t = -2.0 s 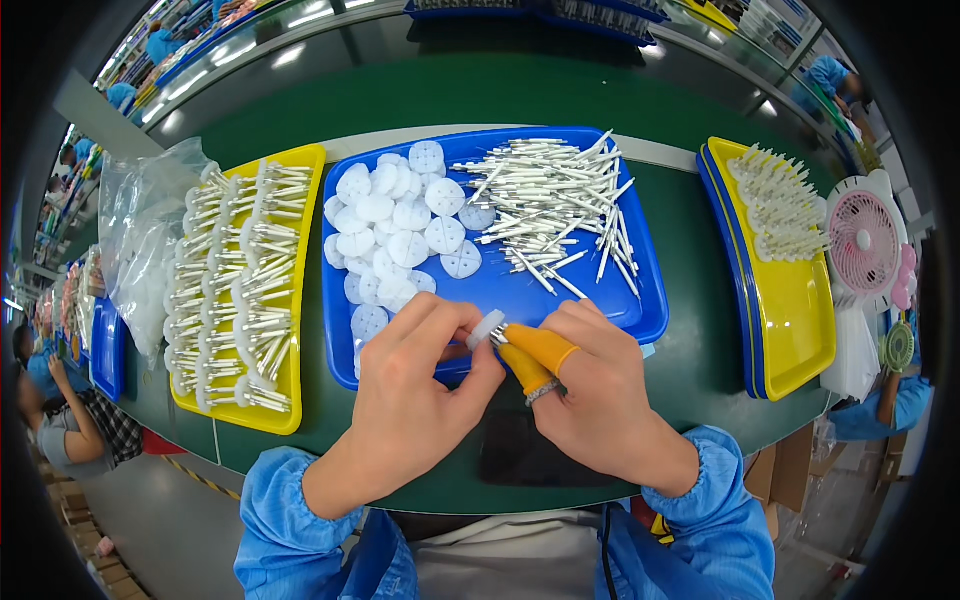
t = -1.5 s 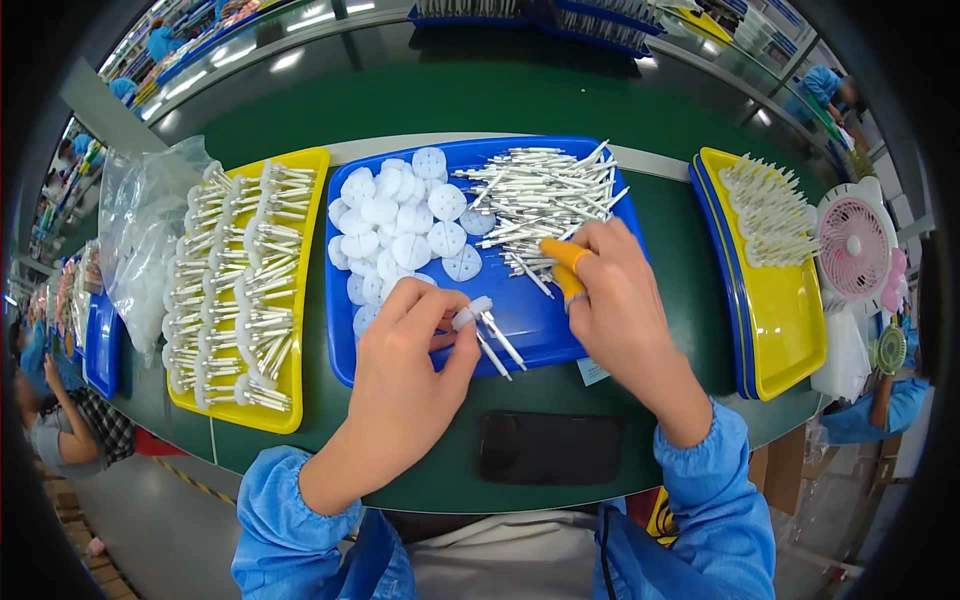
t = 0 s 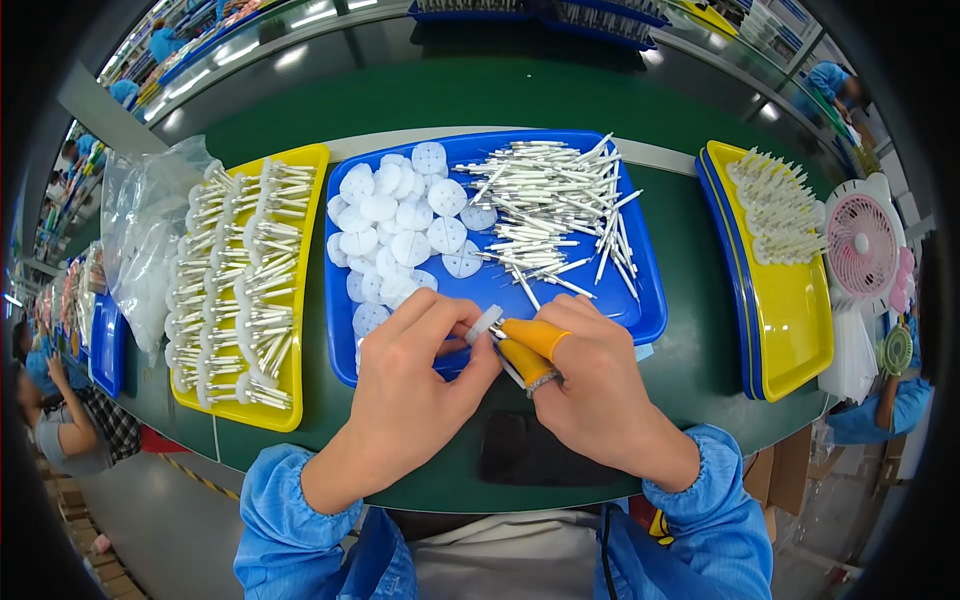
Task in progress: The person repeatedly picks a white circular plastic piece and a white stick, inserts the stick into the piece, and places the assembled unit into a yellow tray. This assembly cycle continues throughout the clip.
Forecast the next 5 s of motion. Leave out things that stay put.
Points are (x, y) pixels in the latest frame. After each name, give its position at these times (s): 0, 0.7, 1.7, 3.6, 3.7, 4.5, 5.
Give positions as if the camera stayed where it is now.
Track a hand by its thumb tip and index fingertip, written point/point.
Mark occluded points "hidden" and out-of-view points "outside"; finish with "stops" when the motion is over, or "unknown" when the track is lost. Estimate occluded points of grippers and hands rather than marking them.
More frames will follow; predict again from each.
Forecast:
white plastic disc: (483, 324) (354, 274) (169, 378) (167, 353) stops
white plastic disc: hidden hidden hidden (493, 332) (493, 332) (479, 317) (483, 322)
white stick with metal tip: hidden hidden (544, 285) (508, 343) (508, 343) (515, 349) (520, 354)
white stick with metal tip: hidden hidden hidden hidden hidden (522, 309) (517, 329)
left hand: (477, 340)/(478, 321) (386, 273)/(372, 262) (209, 352)/(195, 338) (493, 348)/(486, 329) (493, 350)/(487, 330) (482, 329)/(482, 313) (489, 333)/(489, 312)
right hand: (537, 381)/(516, 356) (528, 270)/(524, 245) (563, 306)/(551, 279) (542, 393)/(523, 351) (542, 393)/(523, 353) (551, 342)/(540, 315) (565, 371)/(530, 328)

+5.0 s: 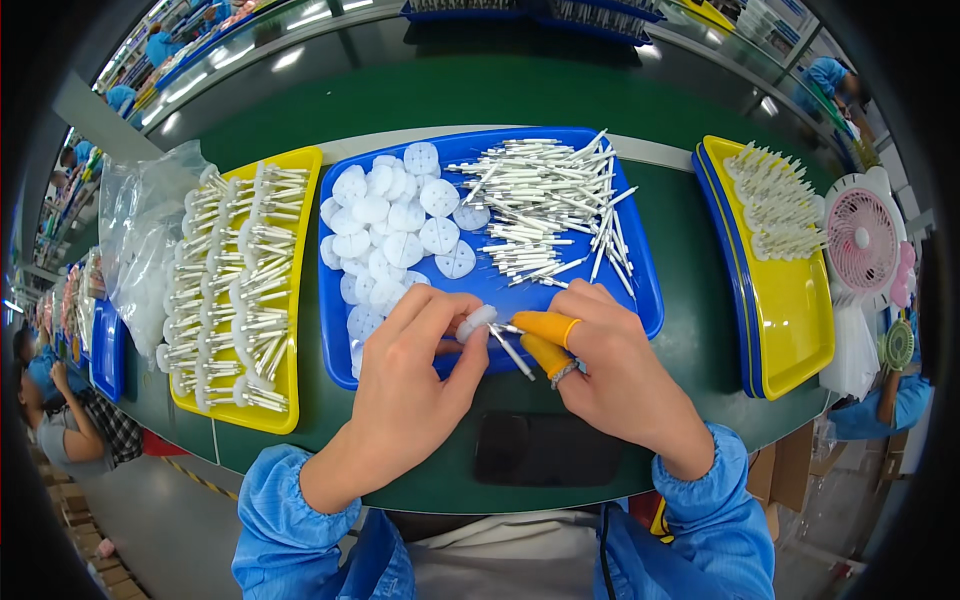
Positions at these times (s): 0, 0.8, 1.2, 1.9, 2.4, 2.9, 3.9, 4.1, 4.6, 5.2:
white stick with metal tip: (510, 328) (501, 337) (514, 343) (514, 361) (514, 349) hidden hidden hidden hidden hidden
white stick with metal tip: hidden hidden hidden hidden hidden hidden (529, 303) (514, 330) (506, 325) (500, 334)
left hand: (481, 334)/(481, 312) (487, 352)/(480, 333) (473, 331)/(473, 313) (478, 334)/(479, 315) (480, 331)/(473, 314) (479, 343)/(476, 326) (469, 324)/(458, 311) (473, 331)/(467, 315) (477, 332)/(469, 319) (486, 352)/(478, 331)
right hand: (559, 371)/(523, 328) (536, 385)/(525, 366) (564, 313)/(554, 291) (562, 373)/(522, 326) (558, 375)/(526, 334) (539, 385)/(520, 355) (574, 337)/(552, 303) (558, 372)/(519, 329) (553, 371)/(524, 334) (532, 381)/(511, 352)

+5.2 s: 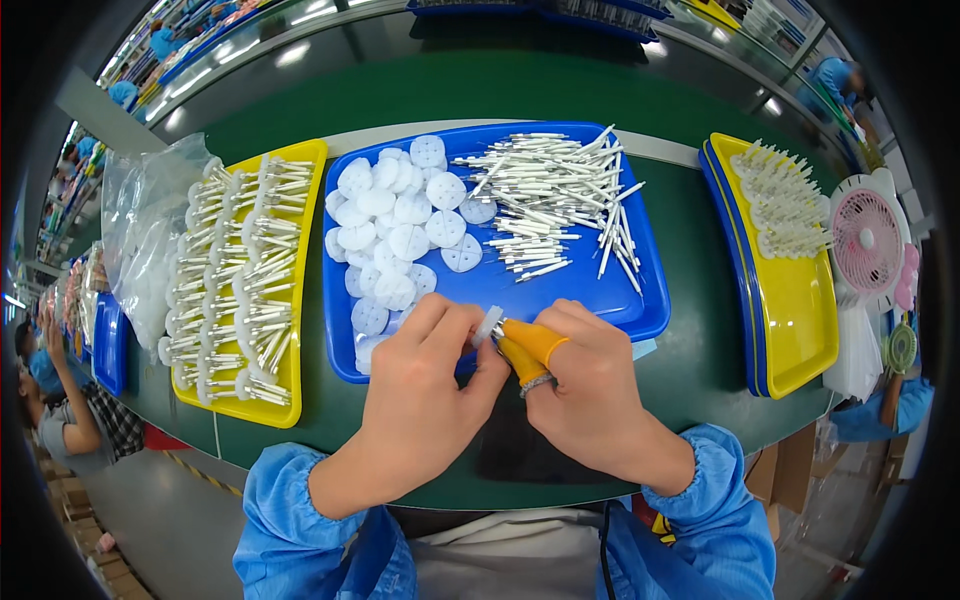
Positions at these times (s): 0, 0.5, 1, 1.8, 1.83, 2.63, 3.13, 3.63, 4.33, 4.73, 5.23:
white plastic disc: (486, 325) (340, 268) (203, 182) hidden hidden hidden hidden hidden hidden hidden hidden
white plastic disc: hidden hidden hidden (343, 205) (351, 205) (500, 300) (482, 305) (490, 324) (467, 298) (480, 312) (487, 316)
white stick with metal tip: hidden (547, 278) (552, 274) (541, 284) (540, 283) (534, 303) (516, 317) (504, 332) (501, 331) (514, 352) hidden
left hand: (485, 348)/(478, 326) (341, 273)/(329, 262) (197, 198)/(192, 200) (334, 199)/(326, 188) (359, 208)/(350, 194) (493, 308)/(491, 276) (479, 321)/(471, 304) (484, 340)/(483, 318) (465, 311)/(464, 297) (479, 324)/(487, 302) (490, 331)/(482, 313)
right hand: (532, 377)/(510, 348) (582, 292)/(567, 270) (572, 298)/(561, 270) (562, 321)/(549, 285) (562, 322)/(550, 286) (551, 347)/(536, 297) (557, 373)/(541, 335) (544, 383)/(534, 357) (558, 296)/(545, 275) (553, 367)/(515, 326) (540, 368)/(521, 340)

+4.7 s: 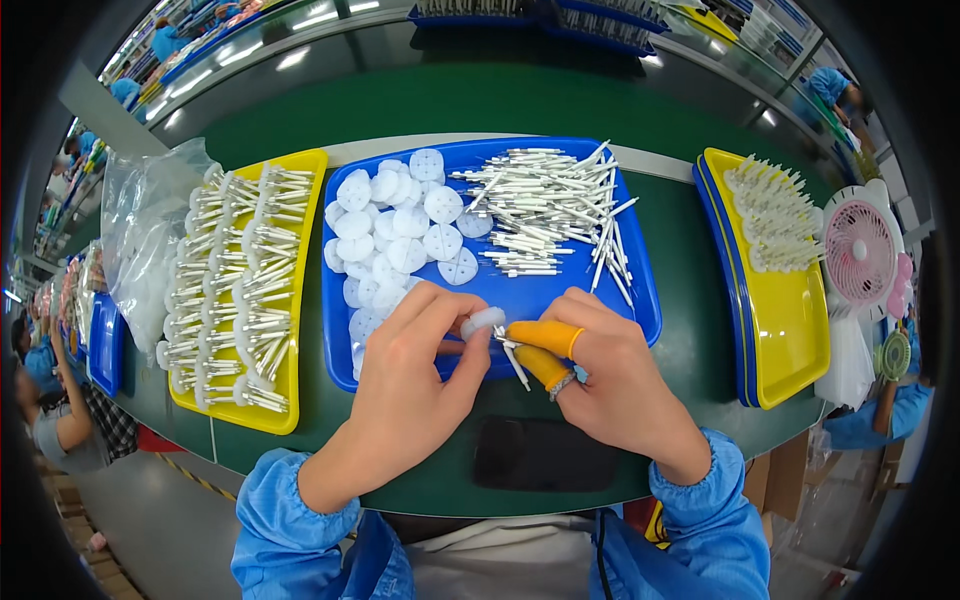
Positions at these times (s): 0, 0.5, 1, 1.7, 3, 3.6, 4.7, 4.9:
left hand: (481, 335)/(488, 313) (491, 342)/(483, 324) (484, 350)/(480, 329) (480, 330)/(481, 311) (473, 337)/(469, 316) (472, 322)/(462, 307) (478, 348)/(478, 327) (483, 351)/(478, 334)
right hand: (551, 378)/(516, 338) (539, 378)/(521, 351) (529, 368)/(514, 352) (549, 378)/(513, 343) (529, 351)/(503, 328) (550, 348)/(529, 310) (542, 373)/(519, 348) (524, 364)/(502, 336)

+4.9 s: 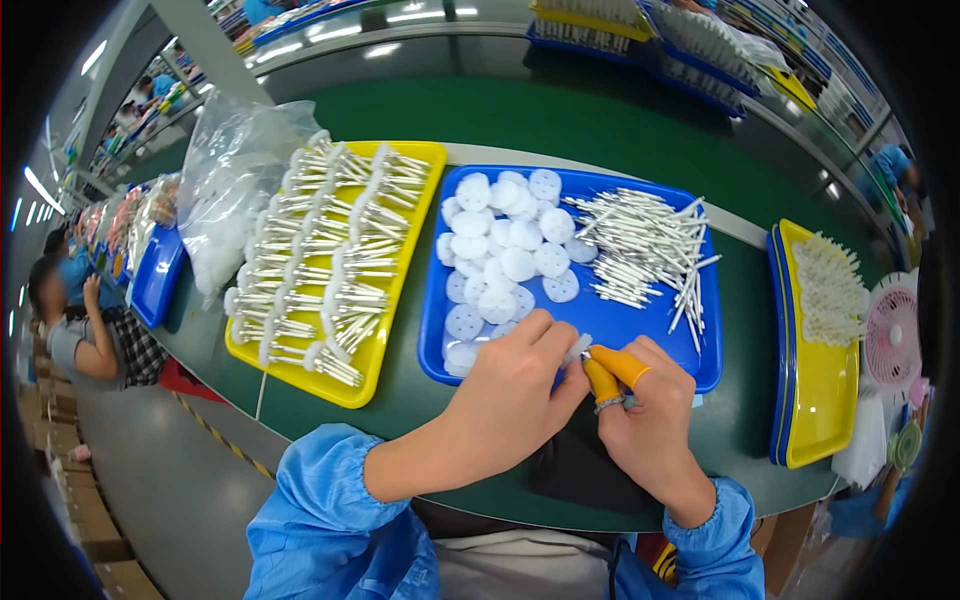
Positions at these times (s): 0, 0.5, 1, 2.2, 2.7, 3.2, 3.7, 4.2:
white plastic disc: (578, 348) (307, 150) (316, 153) hidden hidden hidden hidden hidden
white plastic disc: hidden hidden hidden (570, 333) (571, 348) (573, 351) (567, 341) (546, 329)
white stick with metal tip: hidden hidden hidden (606, 346) (590, 365) (584, 362) (587, 375) (575, 360)
left hand: (570, 367)/(571, 350) (309, 167)/(300, 166) (333, 177)/(317, 171) (563, 339)/(571, 313) (565, 360)/(578, 339) (570, 366)/(571, 348) (561, 355)/(562, 335) (552, 339)/(551, 322)
right hand: (602, 386)/(592, 356) (609, 359)/(617, 338) (637, 339)/(639, 315) (622, 395)/(611, 344) (614, 417)/(607, 380) (602, 412)/(595, 379) (609, 372)/(600, 349) (612, 347)/(602, 333)

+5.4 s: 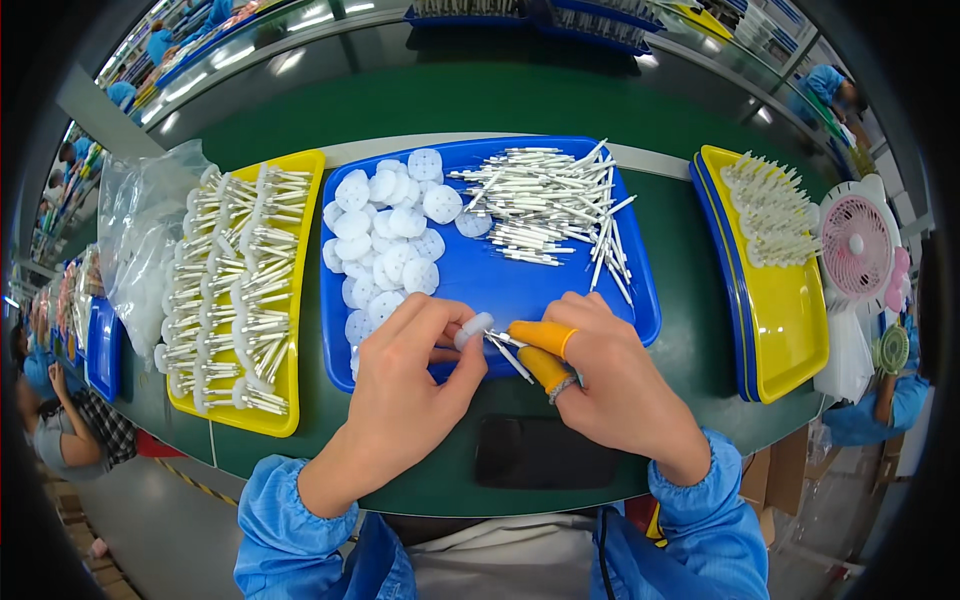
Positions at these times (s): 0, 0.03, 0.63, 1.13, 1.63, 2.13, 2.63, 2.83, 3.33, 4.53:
white plastic disc: (473, 330) (472, 330) (482, 335) (473, 322) (463, 318) (460, 313) (452, 310) (467, 316) (481, 331) (463, 320)
white stick with metal tip: (510, 358) (509, 358) (496, 344) (507, 351) (492, 355) (490, 352) (481, 350) (493, 358) (512, 367) (488, 361)
left hand: (473, 340)/(473, 322) (474, 340)/(473, 323) (480, 351)/(477, 333) (468, 335)/(466, 319) (466, 328)/(460, 315) (458, 322)/(451, 308) (449, 319)/(441, 305) (465, 331)/(459, 315) (480, 345)/(474, 328) (464, 332)/(461, 310)
right hand: (560, 382)/(518, 336) (560, 382)/(519, 336) (533, 389)/(522, 369) (543, 308)/(531, 282) (567, 306)/(550, 282) (548, 322)/(539, 299) (555, 332)/(532, 306) (551, 356)/(520, 323) (559, 376)/(524, 346) (544, 327)/(529, 302)

